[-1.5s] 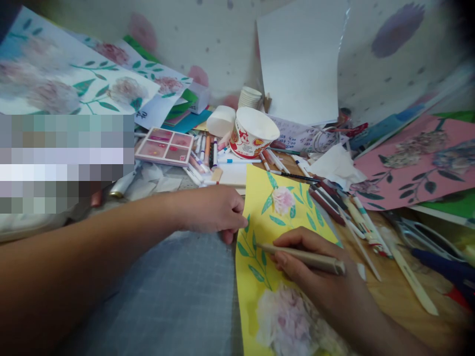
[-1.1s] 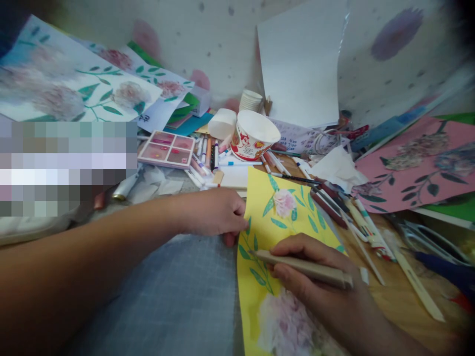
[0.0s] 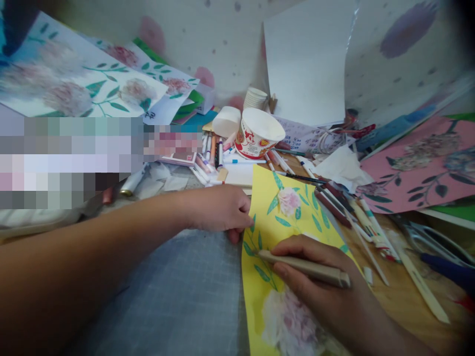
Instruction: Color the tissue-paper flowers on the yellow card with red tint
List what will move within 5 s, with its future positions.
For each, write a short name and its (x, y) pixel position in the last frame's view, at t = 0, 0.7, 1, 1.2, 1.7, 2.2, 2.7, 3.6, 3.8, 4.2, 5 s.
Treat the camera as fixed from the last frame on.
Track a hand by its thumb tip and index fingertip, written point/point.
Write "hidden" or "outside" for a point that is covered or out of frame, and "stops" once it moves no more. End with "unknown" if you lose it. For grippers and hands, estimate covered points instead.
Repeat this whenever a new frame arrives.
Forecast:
beige pen: (306, 267) (302, 268) (304, 269) (302, 269) (309, 247) (305, 247) (310, 243) (309, 252) (308, 250) (308, 251) (437, 296)
left hand: (250, 226)/(245, 237) (249, 227)/(242, 237) (250, 226)/(243, 236) (249, 227)/(243, 237) (253, 224)/(263, 236) (258, 226)/(254, 235) unknown
right hand: (276, 263)/(270, 264) (270, 265)/(263, 258) (274, 267)/(267, 264) (273, 269)/(265, 264) (283, 244)/(278, 238) (280, 246)/(274, 239) (285, 242)/(282, 235) (283, 248)/(276, 243) (283, 246)/(278, 241) (284, 248)/(278, 245) (382, 271)/(371, 256)

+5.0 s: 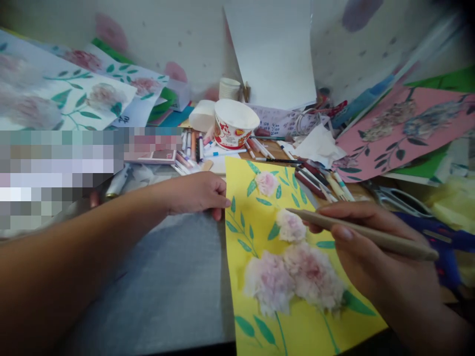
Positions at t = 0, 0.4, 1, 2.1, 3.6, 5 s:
beige pen: (360, 233) (375, 340) (325, 304) (315, 284) (293, 279) (288, 276)
left hand: (232, 205)/(226, 212) (230, 190)/(222, 198) (225, 252)/(240, 266) (217, 245)/(238, 265) unknown
right hand: (326, 223)/(321, 214) (319, 315)/(315, 305) (292, 289)/(294, 292) (281, 270)/(291, 286) (264, 276)/(269, 283) (259, 269)/(266, 277)

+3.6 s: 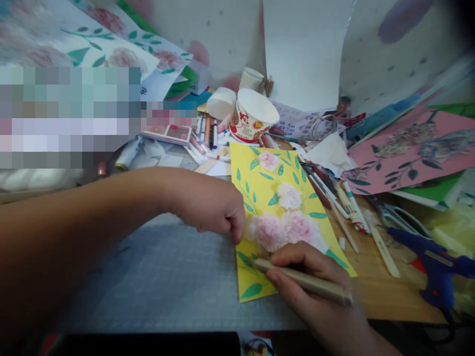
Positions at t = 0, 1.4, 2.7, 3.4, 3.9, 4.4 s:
beige pen: (301, 279) (295, 275) (318, 310) (313, 309) (323, 304) outside
right hand: (270, 271)/(275, 279) (265, 265)/(270, 273) (281, 293)/(287, 309) (279, 298)/(284, 313) (292, 287)/(298, 303) (452, 283)/(451, 283)

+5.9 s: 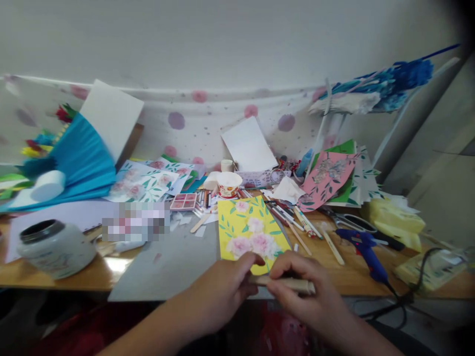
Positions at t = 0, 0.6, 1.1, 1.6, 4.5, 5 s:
beige pen: (282, 284) (273, 284) (249, 270) (244, 262) hidden hidden
right hand: (268, 287)/(272, 288) (270, 274)/(274, 286) (244, 277)/(246, 271) (248, 262)/(244, 261) (250, 202)/(250, 206) (204, 198)/(202, 193)

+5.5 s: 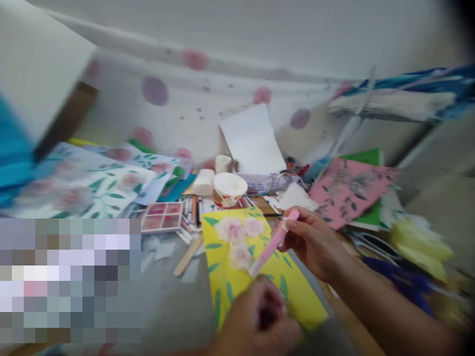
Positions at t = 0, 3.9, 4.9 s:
pink marker: (276, 240) (322, 286) (320, 290)
left hand: (304, 328)/(294, 321) (277, 336)/(274, 321) (284, 310)/(280, 310)
right hand: (281, 219)/(282, 225) (298, 273)/(308, 288) (297, 275)/(308, 290)

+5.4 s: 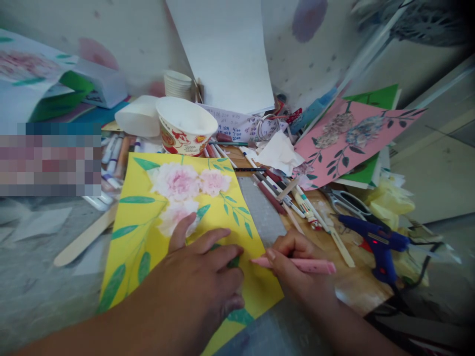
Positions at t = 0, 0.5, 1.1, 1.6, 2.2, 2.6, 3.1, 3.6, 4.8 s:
pink marker: (296, 265) (294, 267) (295, 257) (297, 256) (295, 260) (300, 260) (296, 260) (300, 261) (302, 275)
right hand: (266, 248)/(282, 267) (264, 251)/(279, 268) (270, 242)/(281, 258) (273, 239)/(283, 256) (269, 243)/(282, 262) (275, 242)/(287, 260) (274, 243)/(285, 262) (276, 244)/(289, 263) (274, 257)/(291, 280)

